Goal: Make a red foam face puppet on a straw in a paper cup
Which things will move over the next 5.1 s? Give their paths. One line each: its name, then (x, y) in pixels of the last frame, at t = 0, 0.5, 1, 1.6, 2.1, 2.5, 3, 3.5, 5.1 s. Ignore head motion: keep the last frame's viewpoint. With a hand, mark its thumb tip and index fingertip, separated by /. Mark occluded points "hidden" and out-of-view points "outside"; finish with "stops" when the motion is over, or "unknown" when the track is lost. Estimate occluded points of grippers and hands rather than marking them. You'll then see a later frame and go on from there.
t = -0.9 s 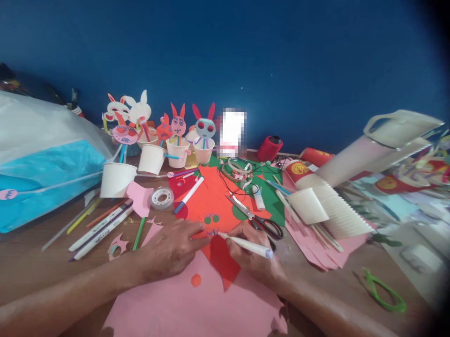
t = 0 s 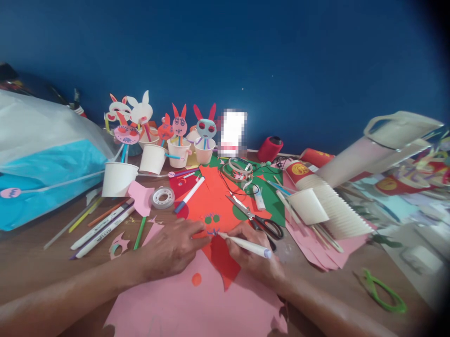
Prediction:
white marker with purple end: (247, 245) (247, 248) (254, 237) (222, 317) (227, 265) (237, 243) (231, 249) (230, 259) (233, 243)
small purple marker cap: hidden hidden hidden (174, 209) (186, 219) (192, 223) (197, 231) (200, 253) (206, 230)
left hand: (192, 243)/(210, 242) (192, 242)/(211, 242) (193, 241)/(211, 241) (176, 212)/(182, 210) (189, 223)/(198, 214) (194, 223)/(196, 230) (196, 233)/(206, 228) (204, 258)/(211, 262) unknown
right hand: (229, 239)/(229, 241) (230, 240)/(229, 243) (240, 231)/(238, 224) outside/(215, 319) (234, 299)/(223, 265) (240, 253)/(237, 242) (237, 255)/(229, 248) (232, 263)/(223, 259) (250, 256)/(234, 252)

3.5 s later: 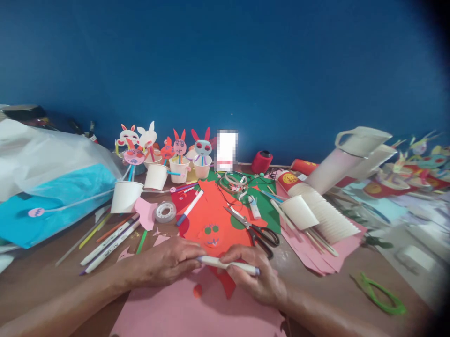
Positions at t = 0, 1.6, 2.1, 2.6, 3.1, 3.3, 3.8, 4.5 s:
white marker with purple end: (229, 266) (231, 248) (268, 205) stops
small purple marker cap: (201, 259) (205, 235) hidden hidden hidden hidden hidden hidden
white paper cup with blue and pink straws: (300, 213) (300, 213) (299, 206) (298, 199) (219, 189) (208, 195) (207, 206) (206, 206)
right hand: (230, 268)/(222, 265) (243, 256)/(230, 253) (275, 219)/(274, 194) (295, 201)/(296, 199) (212, 195)/(216, 198) (209, 194)/(210, 193) (212, 218)/(210, 183) (206, 218)/(207, 190)

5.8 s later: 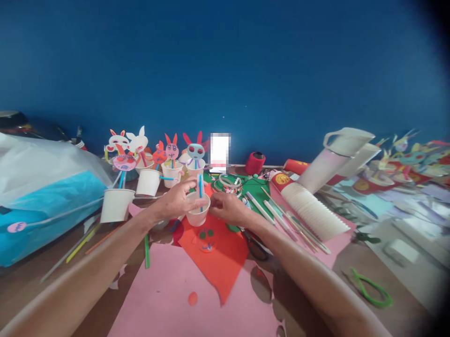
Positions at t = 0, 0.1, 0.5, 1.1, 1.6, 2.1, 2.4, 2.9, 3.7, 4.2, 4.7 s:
white paper cup with blue and pink straws: (198, 210) (199, 206) (197, 204) (197, 203) (200, 201) (206, 197) (209, 194) (210, 193) (197, 204) (195, 210) (193, 213)
right hand: (214, 209)/(212, 210) (214, 207)/(213, 207) (212, 205)/(214, 206) (220, 205)/(213, 205) (205, 206)/(208, 192) (210, 204)/(209, 191) (214, 200)/(211, 186) (215, 199)/(210, 184) (202, 216)/(204, 205) (199, 224)/(196, 200) (198, 227)/(195, 203)

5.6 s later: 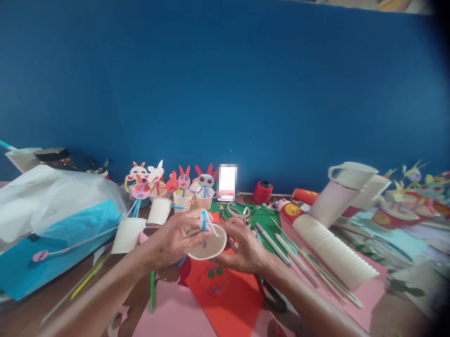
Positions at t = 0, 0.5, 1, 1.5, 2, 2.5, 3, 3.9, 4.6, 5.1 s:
white paper cup with blue and pink straws: (207, 244) (205, 246) (203, 244) (204, 242) (204, 247) (203, 243) (205, 235) (217, 256) (220, 251) (214, 244)
left hand: (210, 233)/(213, 238) (212, 237)/(216, 239) (209, 229)/(211, 235) (203, 215)/(208, 219) (203, 219)/(206, 220) (203, 223)/(205, 223) (204, 239)/(204, 205) (221, 259)/(224, 216) (224, 255)/(222, 214) (219, 244)/(220, 210)
right hand: (211, 257)/(207, 234) (210, 260)/(209, 244) (218, 234)/(217, 235) (221, 231)/(220, 233) (220, 233)/(218, 236) (219, 233)/(218, 234) (219, 229)/(220, 231) (225, 225)/(219, 220) (229, 220)/(225, 221) (233, 214)/(228, 207)

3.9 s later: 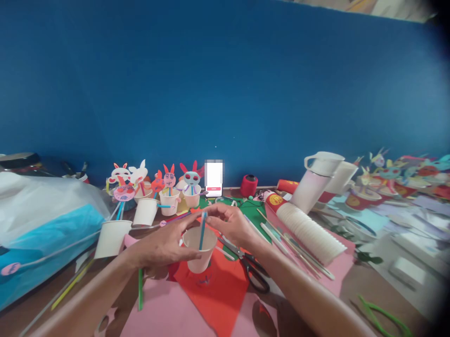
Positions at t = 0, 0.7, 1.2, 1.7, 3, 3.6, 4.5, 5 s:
red foam face with green eyes: (202, 278) (202, 278) (202, 278) (202, 278) (204, 271) (217, 221) (215, 216) (214, 220)
white paper cup with blue and pink straws: (200, 249) (203, 244) (198, 238) (184, 229) (171, 230) (186, 283) (191, 272) (188, 265)
left hand: (203, 251)/(207, 211) (207, 247)/(206, 209) (202, 238)/(203, 205) (180, 217)/(178, 197) (168, 225)/(172, 204) (184, 275)/(190, 232) (195, 292)/(197, 245) (189, 274)/(190, 249)
right hand: (206, 219)/(201, 215) (211, 214)/(208, 215) (215, 208)/(211, 202) (219, 206)/(216, 207) (207, 271)/(204, 258) (224, 221)/(226, 222) (222, 217)/(224, 219) (219, 218)/(222, 221)

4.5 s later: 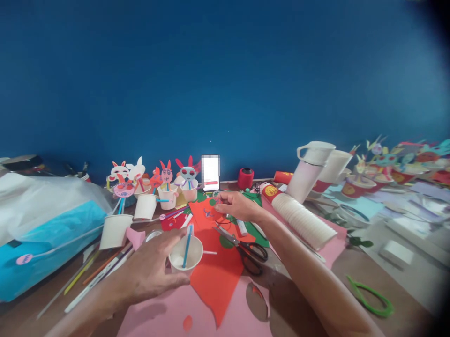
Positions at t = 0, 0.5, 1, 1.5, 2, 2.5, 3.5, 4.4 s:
red foam face with green eyes: (208, 207) (206, 210) (207, 207) (208, 202) (205, 205) (198, 219) (194, 229) (187, 232)
white paper cup with blue and pink straws: (186, 257) (183, 251) (178, 241) (180, 233) (183, 230) (182, 228) (180, 221) (180, 221)
left hand: (189, 273)/(192, 234) (184, 259)/(186, 237) (180, 242)/(180, 222) (181, 230)/(187, 216) (180, 216)/(181, 223) (172, 216)/(172, 220) (189, 228)/(186, 241) (192, 228)/(192, 235)
right hand: (216, 208)/(218, 210) (211, 209)/(215, 211) (213, 204)/(215, 206) (215, 199)/(216, 201) (211, 203)/(213, 204) (204, 216)/(205, 218) (210, 198)/(206, 213) (200, 226)/(208, 227)

